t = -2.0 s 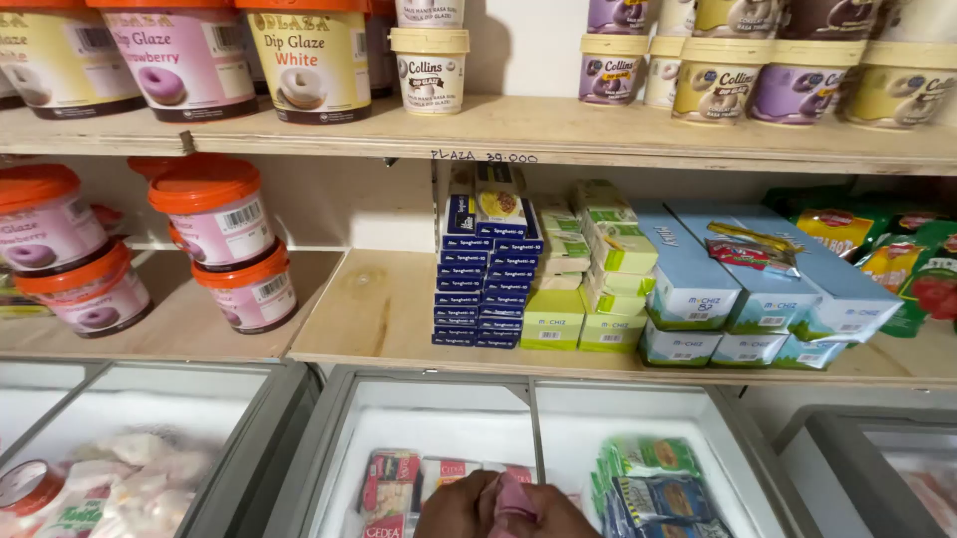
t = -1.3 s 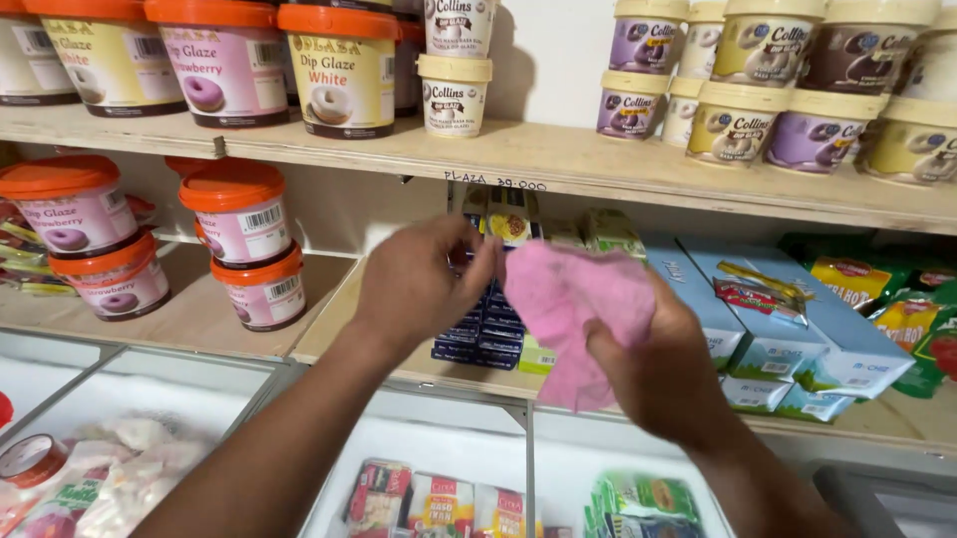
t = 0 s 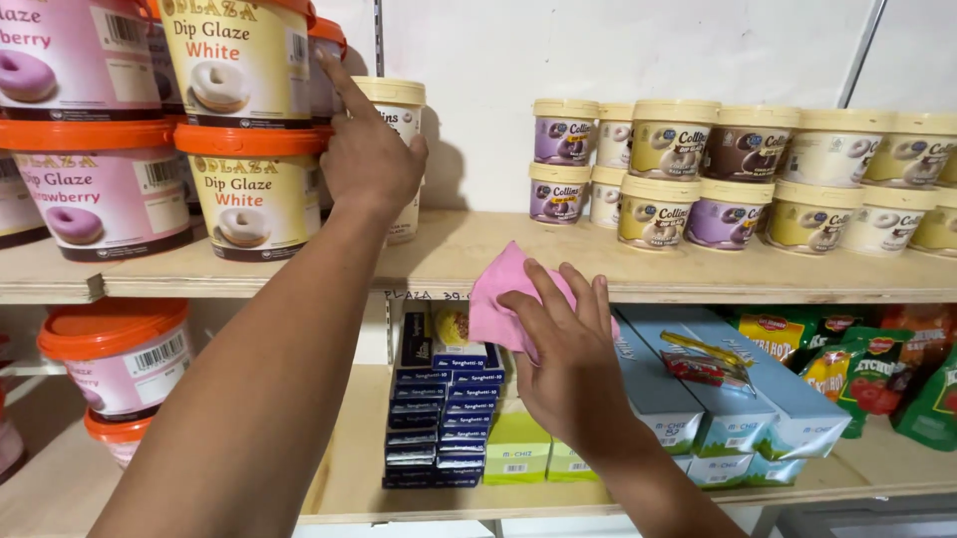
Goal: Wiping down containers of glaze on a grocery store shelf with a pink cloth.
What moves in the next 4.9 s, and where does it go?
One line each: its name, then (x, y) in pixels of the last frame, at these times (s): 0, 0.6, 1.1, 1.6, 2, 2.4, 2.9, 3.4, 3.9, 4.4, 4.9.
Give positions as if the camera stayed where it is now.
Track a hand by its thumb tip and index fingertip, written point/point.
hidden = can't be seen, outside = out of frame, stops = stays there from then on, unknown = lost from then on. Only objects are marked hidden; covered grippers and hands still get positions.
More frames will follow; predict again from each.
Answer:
pink cloth: (511, 296) (596, 173) (479, 161) (535, 186) (507, 195) (563, 142) (547, 163) (563, 215) (487, 164) (542, 179) (512, 258)
small white Collins glaze tub: (393, 117) (485, 193) (473, 211) (480, 203) (460, 193) (495, 190) (489, 180) (516, 182) (553, 195) (581, 174) (563, 174)
left hand: (412, 134)/(318, 55) (512, 241)/(456, 174) (506, 258)/(471, 191) (496, 262)/(470, 189) (486, 263)/(468, 187) (520, 232)/(489, 189) (470, 146)/(479, 176) (511, 147)/(512, 192) (533, 152)/(516, 180) (569, 210)/(516, 125) (495, 185)/(507, 215)
right hand: (519, 348)/(503, 305) (583, 186)/(566, 145) (492, 199)/(478, 165) (519, 234)/(520, 191) (500, 261)/(481, 213) (563, 153)/(542, 190) (550, 168)/(516, 171) (602, 147)/(533, 125) (528, 201)/(551, 167) (563, 169)/(581, 171) (539, 181)/(624, 146)

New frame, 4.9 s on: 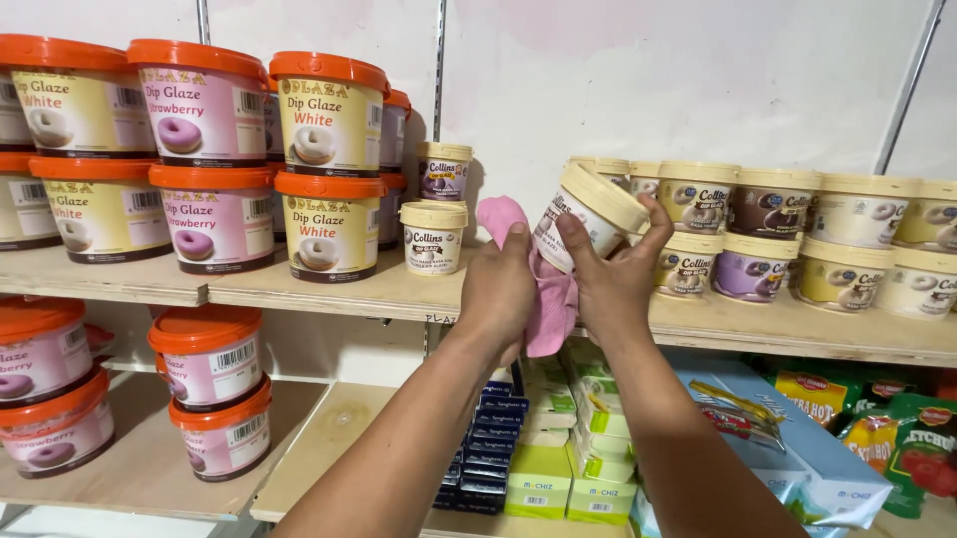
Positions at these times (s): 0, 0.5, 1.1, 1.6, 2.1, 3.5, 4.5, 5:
pink cloth: (541, 287) (524, 297) (570, 216) (513, 206) (458, 235) hidden hidden hidden
small white Collins glaze tub: (589, 218) (555, 232) (545, 245) (538, 255) (559, 266) (592, 255) stops
left hand: (529, 225)/(541, 251) (508, 235)/(516, 251) (570, 254)/(562, 252) (498, 242)/(511, 234) (454, 251)/(467, 231) (500, 301)/(499, 300) stops
right hand: (568, 223)/(646, 197) (514, 266)/(593, 195) (519, 298)/(553, 234) (512, 286)/(580, 206) (537, 251)/(577, 231) (597, 257)/(600, 232) (613, 259)/(612, 235) (624, 259)/(622, 218)

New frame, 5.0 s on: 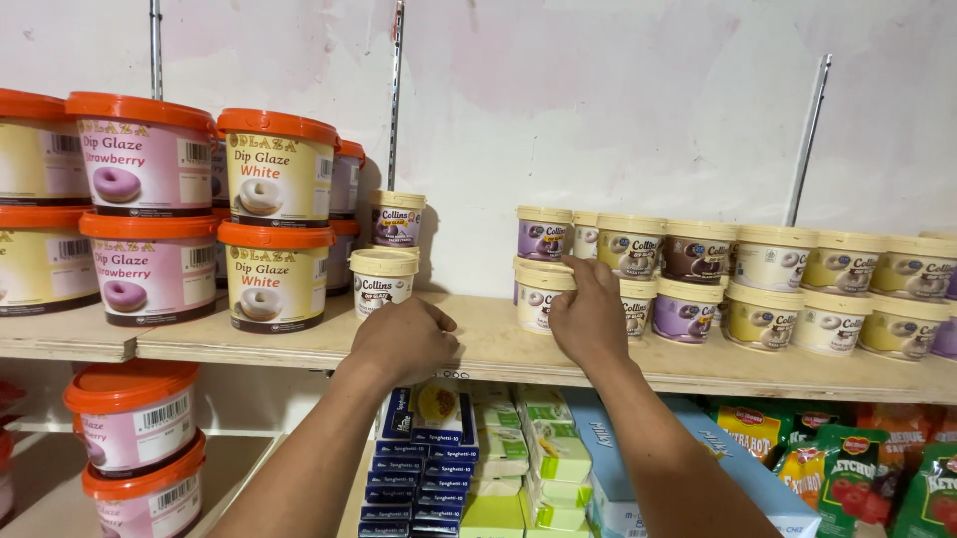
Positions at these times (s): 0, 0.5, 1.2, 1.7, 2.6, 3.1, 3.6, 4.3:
pink cloth: hidden hidden hidden (358, 284) (422, 288) (403, 269) (458, 273) (488, 282)
small white Collins glaze tub: (383, 281) (383, 281) (320, 289) (307, 321) (350, 298) (303, 294) (345, 304) (354, 298)
left hand: (449, 344)/(448, 336) (360, 331)/(358, 313) (340, 339)/(348, 316) (339, 284)/(353, 259) (435, 335)/(413, 310) (424, 340)/(401, 273) (428, 347)/(425, 269) (428, 343)/(424, 270)
right hand: (566, 299)/(563, 261) (469, 294)/(472, 257) (385, 289)/(395, 265) (416, 311)/(448, 260) (421, 320)/(424, 288) (384, 321)/(397, 278) (450, 287)/(453, 247) (479, 278)/(486, 257)

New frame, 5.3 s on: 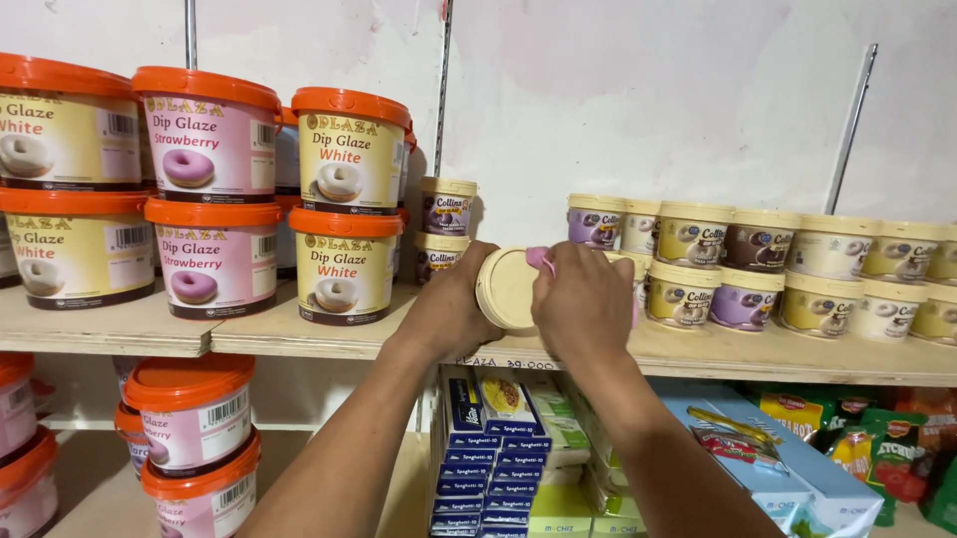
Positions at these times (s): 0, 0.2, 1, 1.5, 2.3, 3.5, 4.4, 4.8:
pink cloth: (541, 260) (485, 270) (498, 260) (496, 269) (541, 302) (545, 312) (540, 267) (552, 250)
small white Collins glaze tub: (507, 288) (490, 294) (493, 289) (494, 290) (511, 289) (513, 289) (503, 254) (507, 272)
left hand: (502, 332)/(503, 260) (501, 332)/(501, 258) (501, 331)/(504, 253) (501, 329)/(503, 253) (496, 331)/(504, 256) (503, 330)/(506, 264) (524, 274)/(499, 267) (524, 287)/(508, 285)
right hand: (544, 273)/(552, 261) (496, 284)/(494, 277) (498, 267)/(501, 265) (489, 282)/(492, 280) (548, 309)/(550, 310) (546, 336)/(549, 330) (558, 243)/(575, 200) (565, 237)/(574, 219)

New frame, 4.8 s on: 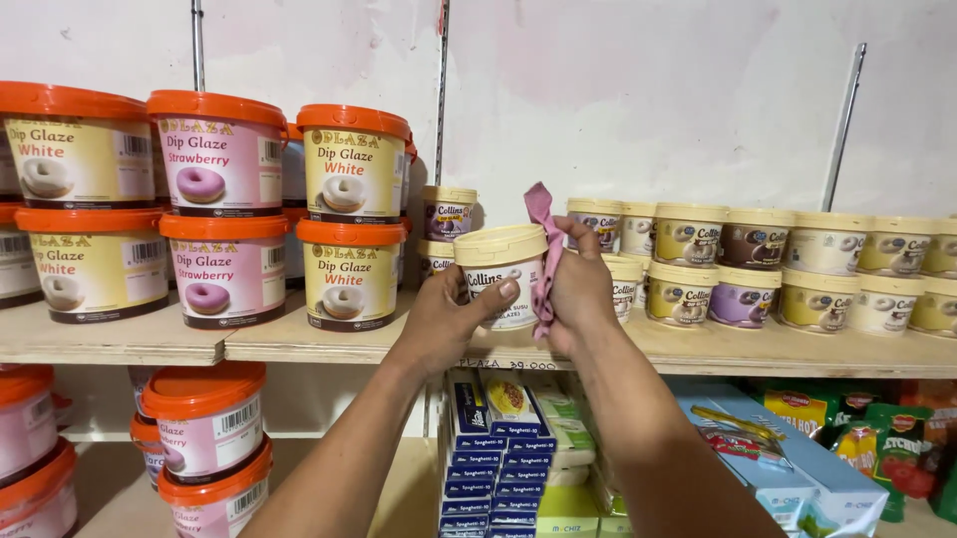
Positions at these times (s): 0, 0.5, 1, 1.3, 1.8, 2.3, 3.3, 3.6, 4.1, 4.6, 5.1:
pink cloth: (544, 254) (543, 304) (559, 308) (570, 311) (548, 296) (582, 271) (523, 270) (523, 260) (486, 268) (463, 275) (476, 296)
small white Collins glaze tub: (501, 275) (501, 286) (512, 285) (537, 269) (506, 285) (530, 304) (573, 273) (577, 277) (543, 275) (533, 313) (541, 304)
left hand: (517, 288)/(503, 287) (524, 297)/(507, 296) (519, 294)/(510, 297) (555, 294)/(505, 235) (531, 263)/(490, 256) (532, 258)/(515, 260) (545, 295)/(544, 259) (526, 273)/(524, 262) (484, 277)/(504, 284) (480, 297)/(484, 273) (481, 322)/(480, 306)
right hand: (556, 241)/(564, 224) (559, 279)/(533, 284) (573, 261)/(532, 269) (610, 231)/(569, 255) (576, 251)/(542, 266) (613, 236)/(582, 222) (559, 245)/(596, 254) (583, 247)/(609, 255) (487, 290)/(593, 227) (516, 323)/(556, 258) (510, 332)/(576, 254)

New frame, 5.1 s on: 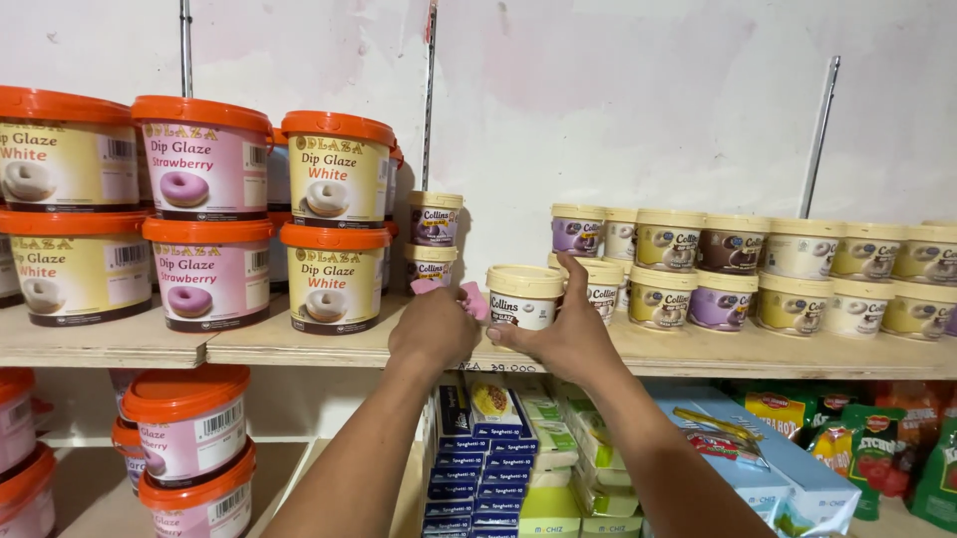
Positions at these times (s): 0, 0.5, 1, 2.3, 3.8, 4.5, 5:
pink cloth: (461, 296) (458, 296) (471, 298) (471, 299) (440, 302) (436, 301) (455, 303)
small white Collins glaze tub: (523, 303) (533, 303) (569, 249) (594, 236) stops
small purple Collins glaze tub: (435, 220) (435, 220) (435, 220) (435, 220) (433, 219) (443, 214) (483, 276)
left hand: (465, 321)/(465, 306) (478, 328)/(450, 321) (498, 327)/(460, 322) (497, 327)/(464, 315) (464, 322)/(440, 319) (454, 318)/(431, 317) (446, 314)/(434, 321)
right hand: (492, 331)/(557, 255) (497, 327)/(556, 259) (550, 272)/(600, 213) (604, 234)/(607, 211) (450, 227)/(459, 195) (458, 208)/(461, 192) (498, 274)/(501, 251)

